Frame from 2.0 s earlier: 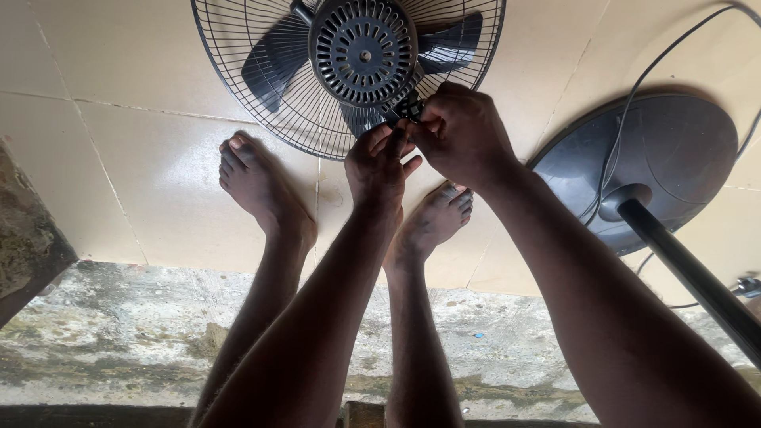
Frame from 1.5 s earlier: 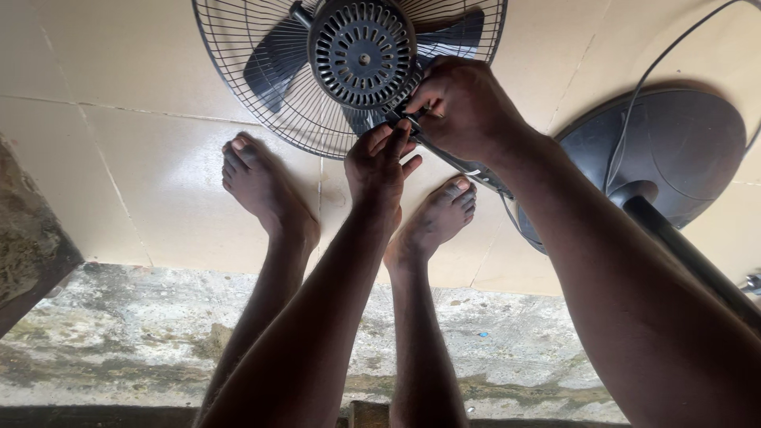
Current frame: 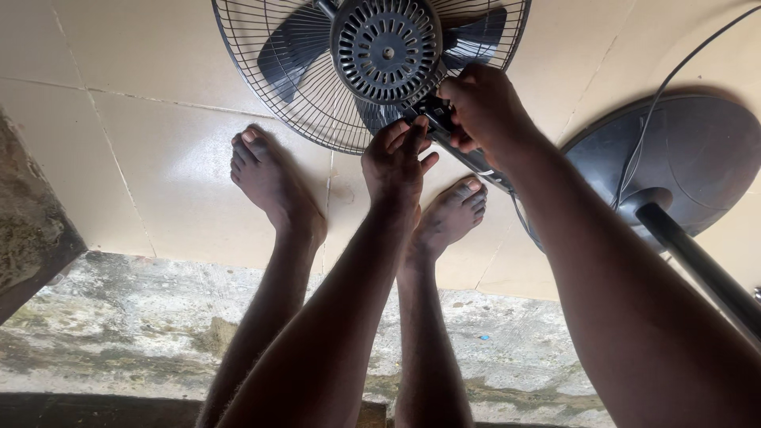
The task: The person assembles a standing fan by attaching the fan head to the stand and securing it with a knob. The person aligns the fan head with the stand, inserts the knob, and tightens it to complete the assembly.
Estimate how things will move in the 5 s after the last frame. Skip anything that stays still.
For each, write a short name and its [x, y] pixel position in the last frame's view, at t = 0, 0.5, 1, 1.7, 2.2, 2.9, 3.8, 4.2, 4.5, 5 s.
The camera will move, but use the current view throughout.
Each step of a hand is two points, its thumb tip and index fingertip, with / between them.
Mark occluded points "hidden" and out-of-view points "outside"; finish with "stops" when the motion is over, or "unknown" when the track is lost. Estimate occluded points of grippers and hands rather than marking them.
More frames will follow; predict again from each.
right hand: [445, 88]/[449, 99] [436, 118]/[435, 96] [438, 87]/[441, 79] [440, 88]/[447, 107] [437, 113]/[451, 112] [450, 120]/[440, 88] [432, 106]/[444, 99] [446, 87]/[452, 89] [432, 113]/[441, 96] [436, 108]/[446, 94]

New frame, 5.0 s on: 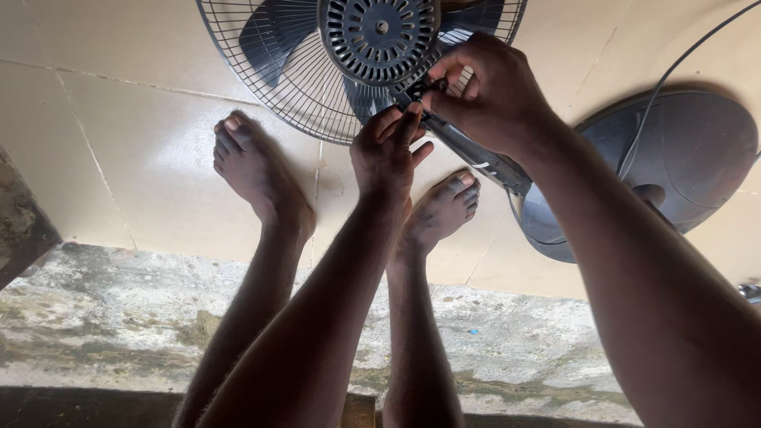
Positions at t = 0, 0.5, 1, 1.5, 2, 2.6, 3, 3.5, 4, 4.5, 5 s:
right hand: [433, 91]/[443, 77] [445, 73]/[449, 76] [446, 70]/[447, 93] [426, 82]/[434, 80] [436, 82]/[441, 74] [425, 84]/[432, 78] [425, 94]/[430, 84] [432, 81]/[441, 64] [432, 88]/[444, 70] [432, 80]/[437, 70] [439, 71]/[441, 64]

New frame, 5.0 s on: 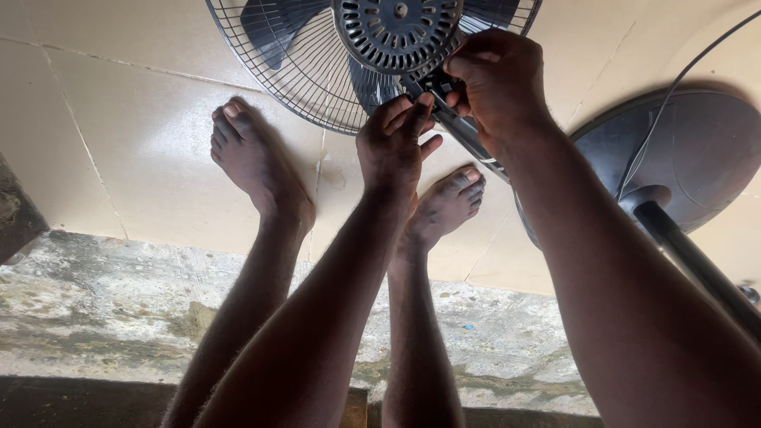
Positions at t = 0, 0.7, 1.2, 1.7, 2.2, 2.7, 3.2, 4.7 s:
small black tightening knob: [445, 83] [439, 86] [442, 84] [427, 74] [440, 81] [434, 78] [426, 85] [437, 82]
black fan head with wire grille: [389, 25] [387, 26] [386, 25] [382, 25] [400, 14] [391, 10] [390, 17] [387, 18]
right hand: [450, 66]/[452, 59] [446, 67]/[445, 71] [445, 63]/[445, 89] [421, 80]/[439, 69] [439, 62]/[441, 63] [437, 82]/[443, 66] [426, 68]/[423, 54] [443, 84]/[446, 74]

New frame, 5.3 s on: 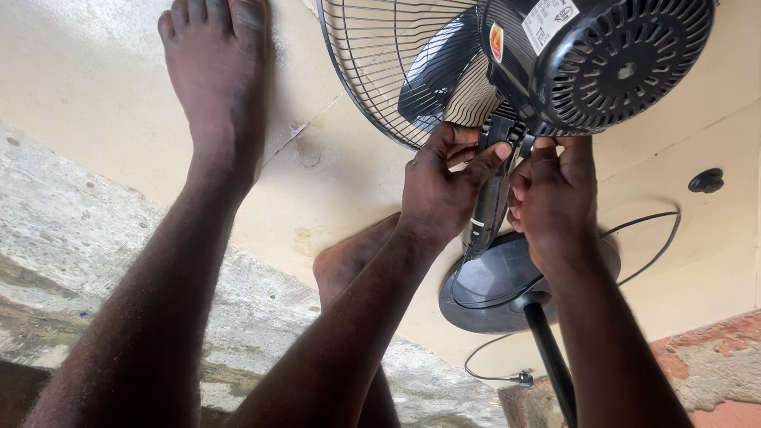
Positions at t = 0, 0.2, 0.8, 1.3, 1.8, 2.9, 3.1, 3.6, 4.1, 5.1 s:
small black tightening knob: [527, 145] [531, 149] [534, 150] [526, 148] [527, 146] [526, 148] [527, 146] [517, 136] [519, 133] [519, 126]
black fan head with wire grille: [533, 52] [535, 55] [535, 56] [532, 58] [529, 54] [504, 98] [507, 97] [507, 86] [513, 72] [514, 65]
left hand: [505, 152]/[482, 145] [506, 155]/[482, 147] [508, 156]/[483, 149] [503, 154]/[481, 147] [501, 151]/[479, 144] [492, 149]/[465, 141] [491, 146]/[468, 139] [494, 142]/[467, 132] [494, 141]/[472, 134] [492, 135]/[476, 128]
right hand: [541, 141]/[536, 138] [544, 145]/[544, 135] [550, 150]/[545, 164] [536, 152]/[542, 151] [542, 150]/[548, 144] [539, 147]/[537, 142] [540, 149]/[542, 137] [531, 144]/[538, 141] [529, 142]/[539, 144] [526, 140]/[535, 132]

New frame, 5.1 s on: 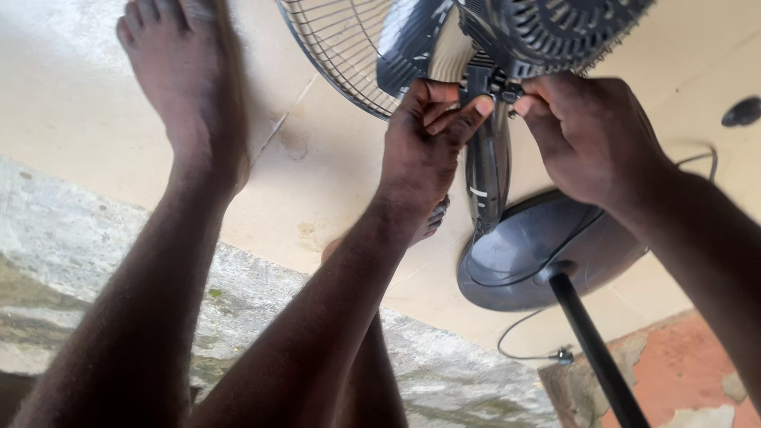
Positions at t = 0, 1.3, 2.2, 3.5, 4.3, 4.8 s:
small black tightening knob: [511, 92] [516, 99] [517, 90] [522, 92] [528, 101] [531, 100]
black fan head with wire grille: [496, 24] [499, 19] [502, 15] [516, 5] stops
left hand: [481, 105]/[465, 100] [484, 108]/[465, 102] [490, 112]/[467, 97] [485, 107]/[473, 94] [462, 101]/[468, 85] [473, 105]/[473, 89]
right hand: [521, 106]/[530, 96] [531, 94]/[526, 102] [521, 90]/[529, 83] [527, 88]/[529, 89] [531, 93]/[534, 95] [532, 112]/[548, 90]

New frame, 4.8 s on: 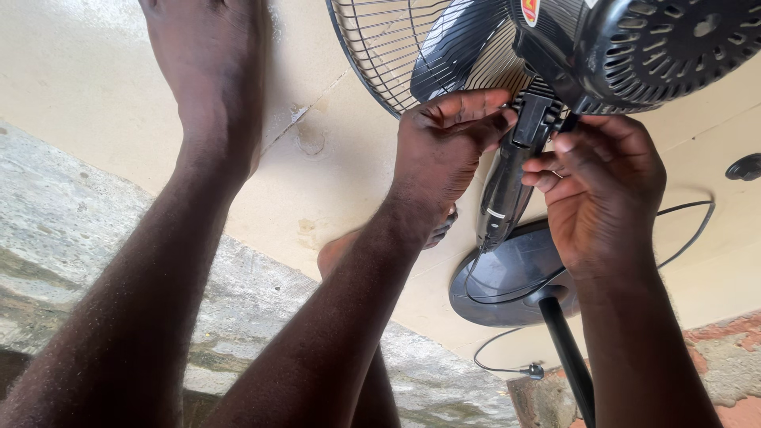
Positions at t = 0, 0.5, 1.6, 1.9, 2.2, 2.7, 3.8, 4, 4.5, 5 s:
small black tightening knob: [568, 124] [567, 120] [558, 121] [561, 121] [546, 117] [566, 128] [565, 132] [571, 129] [566, 129] [568, 123]
black fan head with wire grille: [568, 31] [569, 36] [561, 34] [556, 32] [544, 35] [563, 28] [556, 30] [561, 31] [558, 34] [553, 29]
left hand: [507, 120]/[507, 103] [507, 119]/[506, 103] [501, 115]/[498, 99] [500, 117]/[498, 101] [490, 109]/[487, 95] [503, 114]/[498, 103] stops
right hand: [568, 136]/[587, 116] [564, 134]/[588, 122] [552, 138]/[568, 134] [546, 133]/[559, 133] [532, 132]/[557, 127] [573, 113]/[577, 107] [585, 110]/[571, 123] [583, 123]/[595, 114] [577, 125]/[586, 117] [559, 142]/[551, 145]

